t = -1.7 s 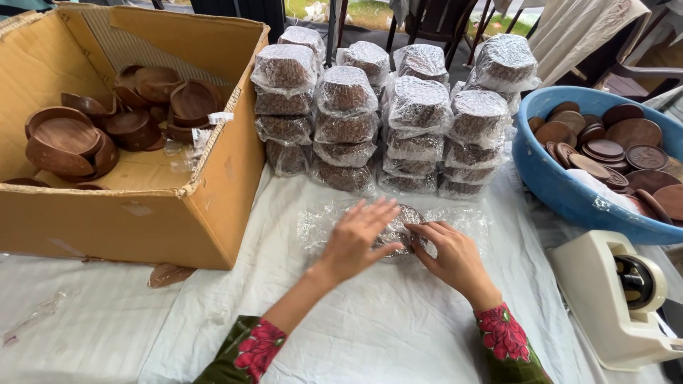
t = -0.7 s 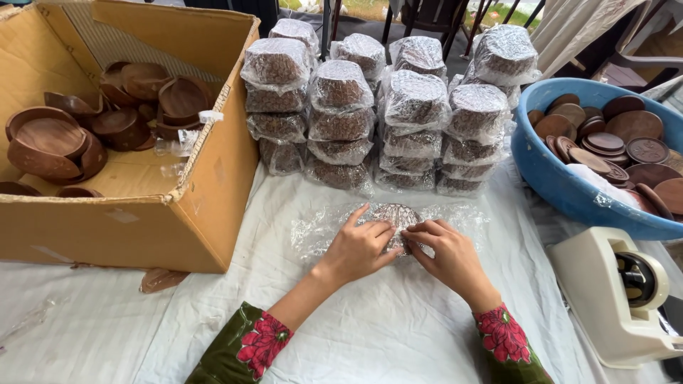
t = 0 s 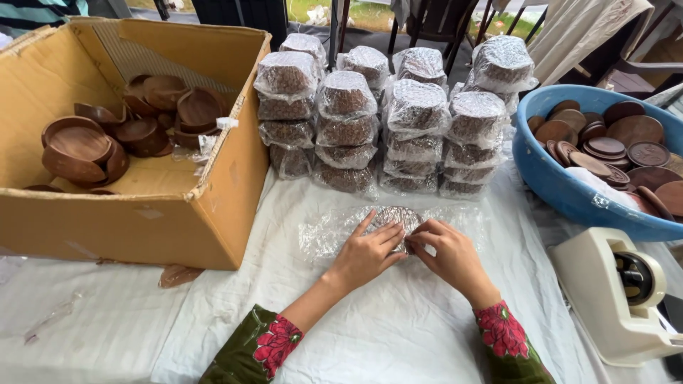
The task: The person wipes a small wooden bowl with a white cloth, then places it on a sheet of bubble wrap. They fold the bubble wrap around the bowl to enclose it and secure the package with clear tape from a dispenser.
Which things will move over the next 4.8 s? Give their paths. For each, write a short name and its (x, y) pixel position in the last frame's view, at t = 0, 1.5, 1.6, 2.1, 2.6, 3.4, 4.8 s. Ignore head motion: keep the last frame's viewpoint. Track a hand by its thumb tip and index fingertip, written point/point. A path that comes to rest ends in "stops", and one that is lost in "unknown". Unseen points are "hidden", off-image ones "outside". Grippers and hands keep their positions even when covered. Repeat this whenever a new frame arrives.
piece of clear tape: hidden hidden hidden outside outside hidden (416, 233)
right hand: (412, 247)/(410, 240) outside/(679, 320) outside/(678, 321) outside outside (666, 375)/outside (409, 236)/(429, 235)

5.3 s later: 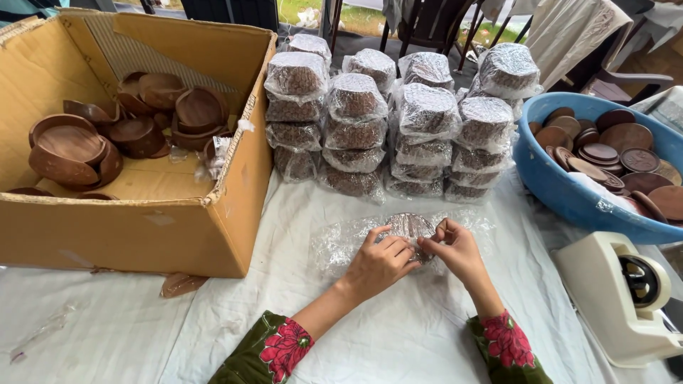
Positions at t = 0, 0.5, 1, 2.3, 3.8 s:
left hand: (418, 266)/(409, 251) (419, 269)/(412, 242) (418, 270)/(413, 244) (412, 273)/(392, 260) (322, 258)/(301, 257)
right hand: (423, 240)/(442, 241) (421, 248)/(442, 243) (432, 259)/(437, 242) (427, 247)/(434, 252) (406, 263)/(402, 246)

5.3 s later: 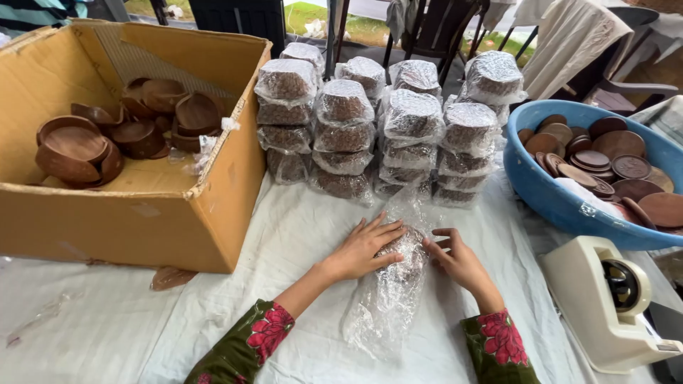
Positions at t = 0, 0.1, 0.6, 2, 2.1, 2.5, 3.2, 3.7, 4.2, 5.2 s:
small round wooden bowl: (402, 253) (399, 257) (412, 272) (402, 261) stops
clear bubble wrap sheet: (395, 271) (395, 272) (412, 282) (409, 277) (406, 272) (405, 265) (404, 271) (405, 271) (401, 265) (400, 263)
left hand: (402, 262)/(403, 229) (403, 264)/(406, 229) (415, 270)/(407, 236) (398, 194)/(395, 184) (391, 194)/(388, 181) (383, 184)/(383, 181) (392, 187)/(391, 185) (408, 205)/(398, 205) (430, 288)/(423, 240) (431, 302)/(426, 244)
right hand: (427, 242)/(435, 234) (424, 245)/(432, 228) (423, 238)/(433, 217) (426, 211)/(418, 201) (417, 208)/(409, 196) (403, 203)/(401, 186) (411, 189)/(404, 206) (400, 207)/(401, 192) (397, 211)/(400, 197) (385, 221)/(397, 199)

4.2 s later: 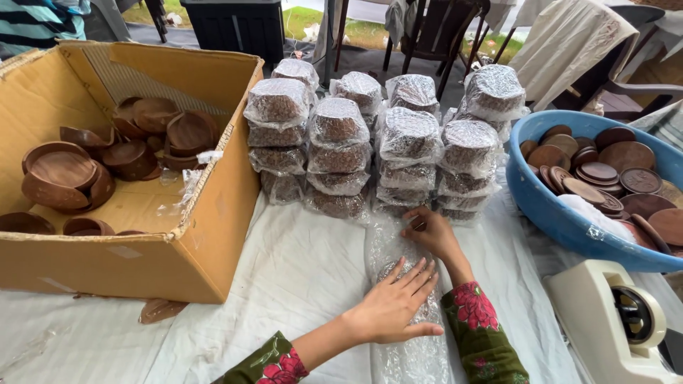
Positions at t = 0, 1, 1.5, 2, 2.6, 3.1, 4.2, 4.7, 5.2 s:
small round wooden bowl: (407, 291) (407, 291) (407, 291) (407, 291) (407, 291) (407, 291) (407, 291) (405, 307) (408, 309)
clear bubble wrap sheet: (408, 297) (407, 295) (408, 295) (409, 298) (408, 296) (409, 301) (403, 317) (409, 335) (410, 333)
left hand: (440, 331)/(431, 272) (440, 344)/(434, 276) (441, 345)/(435, 277) (425, 281)/(418, 243) (405, 264)/(409, 254) (407, 262)/(401, 261) (398, 266)/(395, 256) (381, 295)/(403, 278) (403, 345)/(404, 291)
right hand: (403, 235)/(406, 219) (391, 247)/(404, 222) (396, 237)/(416, 231) (399, 230)/(413, 224) (398, 230)/(406, 226) (398, 238)/(405, 234) (408, 270)/(411, 264) (416, 299)/(409, 283) (418, 320)/(405, 298)

